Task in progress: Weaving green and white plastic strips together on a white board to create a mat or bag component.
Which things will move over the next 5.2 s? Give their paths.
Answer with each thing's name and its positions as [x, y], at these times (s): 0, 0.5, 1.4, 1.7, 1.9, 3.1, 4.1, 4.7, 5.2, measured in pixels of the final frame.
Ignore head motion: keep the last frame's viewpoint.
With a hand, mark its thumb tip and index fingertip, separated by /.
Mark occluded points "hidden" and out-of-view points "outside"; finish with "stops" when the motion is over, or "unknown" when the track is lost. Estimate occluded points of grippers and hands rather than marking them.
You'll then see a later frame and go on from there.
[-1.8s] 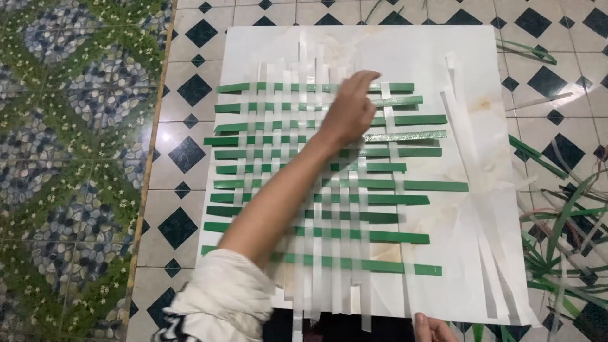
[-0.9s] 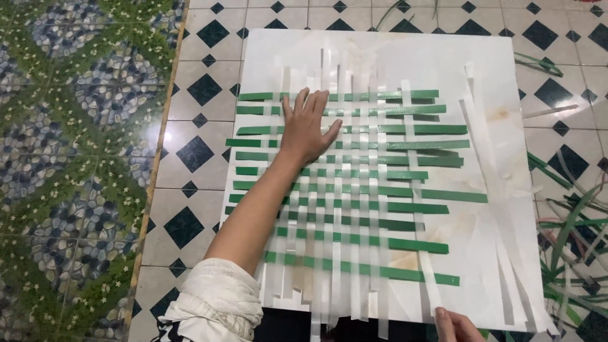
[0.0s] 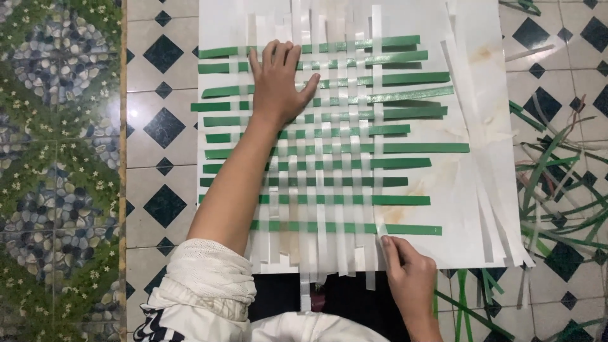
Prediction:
left hand: [316, 74]/[300, 50] [316, 75]/[299, 50] [317, 75]/[301, 48] [317, 75]/[300, 48] [317, 76]/[300, 48] [337, 177]/[319, 120] [331, 183]/[315, 127] [283, 207]/[264, 162] [234, 263]/[229, 194]
right hand: [385, 243]/[383, 244] [381, 240]/[379, 239] [375, 242]/[380, 249] [401, 166]/[398, 168] [387, 114]/[377, 125] [391, 165]/[389, 165] [376, 183]/[385, 156] [352, 195]/[368, 159] outside

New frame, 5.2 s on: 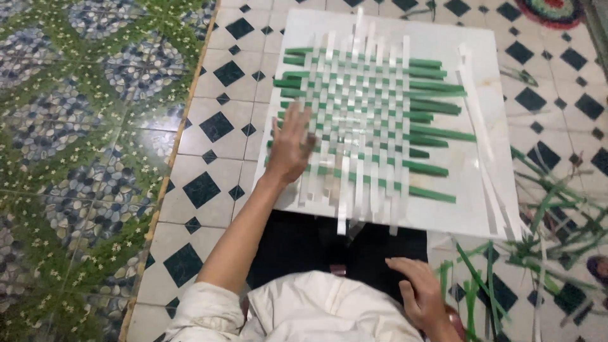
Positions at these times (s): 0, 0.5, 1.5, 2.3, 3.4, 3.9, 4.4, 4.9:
left hand: [318, 139]/[314, 108] [329, 331]/[337, 305] [315, 286]/[306, 302] [473, 332]/[460, 326] outside/[481, 313] [423, 317]/[436, 294] [410, 269]/[412, 281] [406, 269]/[411, 279]
right hand: [402, 277]/[387, 261] [376, 338]/[369, 299] [382, 240]/[398, 234] [388, 219]/[397, 225] [396, 223]/[398, 226] [418, 228]/[418, 231] [506, 255]/[490, 265] [528, 222]/[521, 232]

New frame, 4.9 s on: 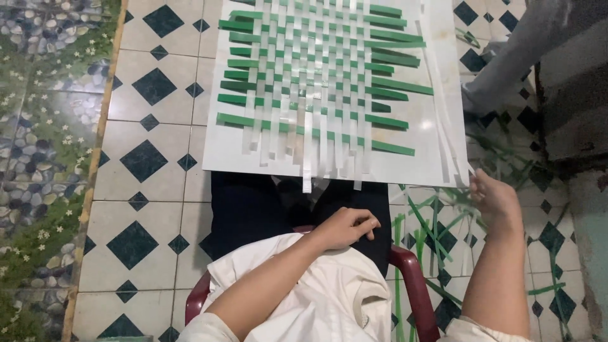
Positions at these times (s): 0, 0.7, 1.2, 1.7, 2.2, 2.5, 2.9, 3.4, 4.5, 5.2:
translucent white plastic strip: [444, 106] [435, 210] [394, 243] [395, 245] [396, 247] [394, 242] [406, 249] [424, 246] [423, 192] [419, 201]
left hand: [376, 221]/[379, 230] [378, 216]/[387, 178] [392, 208]/[398, 237] [387, 209]/[383, 228] [398, 223]/[392, 234] [395, 218]/[388, 232] [395, 219]/[400, 235] [390, 217]/[387, 228] [366, 118]/[371, 110] [372, 138]/[386, 129]
right hand: [479, 169]/[472, 179] [463, 230]/[457, 239] [395, 279]/[412, 253] [400, 259]/[399, 263] [410, 261]/[409, 280] [407, 256]/[401, 274] [411, 266]/[407, 260] [428, 262]/[424, 271] [422, 223]/[417, 234] [418, 221]/[413, 227]

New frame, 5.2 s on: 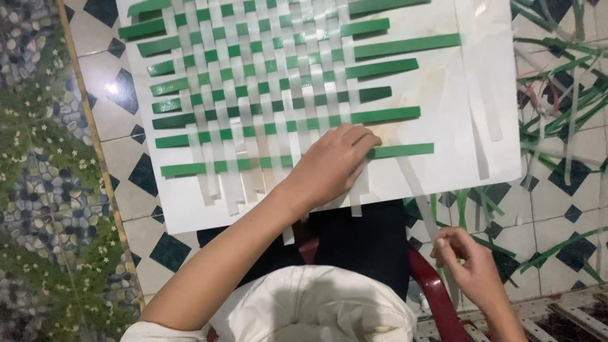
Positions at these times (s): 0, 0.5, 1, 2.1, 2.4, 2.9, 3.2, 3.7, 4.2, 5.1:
translucent white plastic strip: [435, 236] [433, 230] [429, 228] [424, 230] [423, 224] [425, 221] [423, 217] [414, 212] [394, 211] [391, 204]
left hand: [360, 159]/[379, 144] [377, 149]/[392, 126] [376, 139]/[388, 123] [377, 135]/[382, 122] [373, 133]/[379, 115] [359, 115]/[374, 91] [360, 108]/[374, 80] [364, 99]/[371, 76] [373, 100]/[374, 75] [375, 91]/[369, 73]
right hand: [441, 241]/[435, 246] [435, 237]/[430, 241] [430, 235]/[424, 237] [425, 233]/[420, 237] [424, 231]/[419, 235] [433, 235]/[424, 234] [432, 236]/[422, 232] [424, 230]/[414, 222] [397, 216]/[390, 213] [393, 211]/[389, 223]

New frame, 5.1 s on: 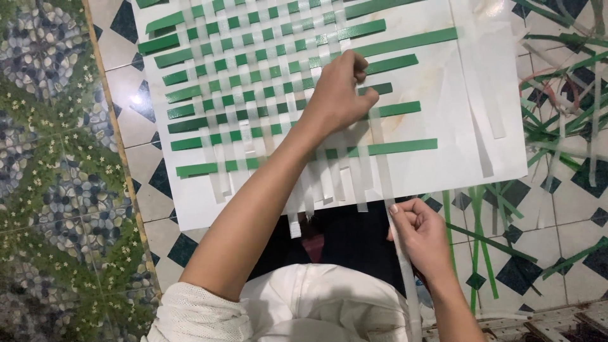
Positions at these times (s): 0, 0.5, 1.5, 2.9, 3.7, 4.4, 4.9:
translucent white plastic strip: [389, 199] [389, 192] [392, 176] [383, 167] [382, 165] [382, 161] [381, 157]
left hand: [371, 91]/[365, 73] [355, 87]/[361, 60] [362, 55]/[366, 31] [373, 50]/[364, 20] [373, 52]/[362, 22] [374, 52]/[360, 8] [382, 43]/outside
right hand: [393, 207]/[390, 219] [393, 196]/[400, 223] [403, 200]/[395, 217] [391, 201]/[385, 215] [388, 197]/[387, 214] [386, 185]/[386, 200] [386, 180]/[386, 197]

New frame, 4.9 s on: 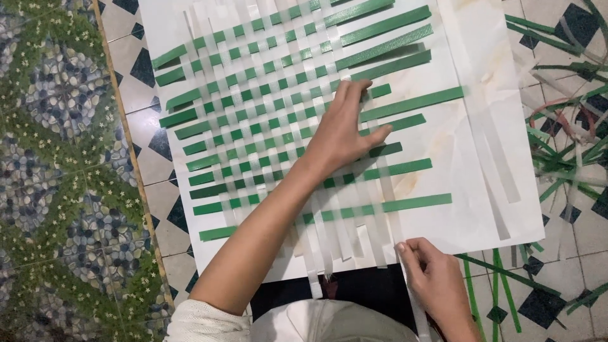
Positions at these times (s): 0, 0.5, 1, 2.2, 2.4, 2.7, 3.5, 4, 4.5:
translucent white plastic strip: [394, 230] [397, 237] [397, 233] [395, 227] [393, 225] [394, 223] [393, 212] [391, 208] [388, 201]
left hand: [391, 127]/[372, 84] [392, 125]/[378, 105] [403, 130]/[375, 98] [409, 137]/[373, 95] [408, 132]/[374, 92] [374, 106]/[357, 61] [359, 94]/[360, 53] [360, 90]/[361, 58] [356, 74]/[359, 62]
right hand: [400, 247]/[401, 261] [407, 258]/[400, 275] [405, 254]/[398, 271] [404, 246]/[401, 276] [401, 245]/[397, 271] [400, 254]/[393, 264] [402, 246]/[395, 258] [401, 245]/[396, 260] [400, 245]/[399, 262]

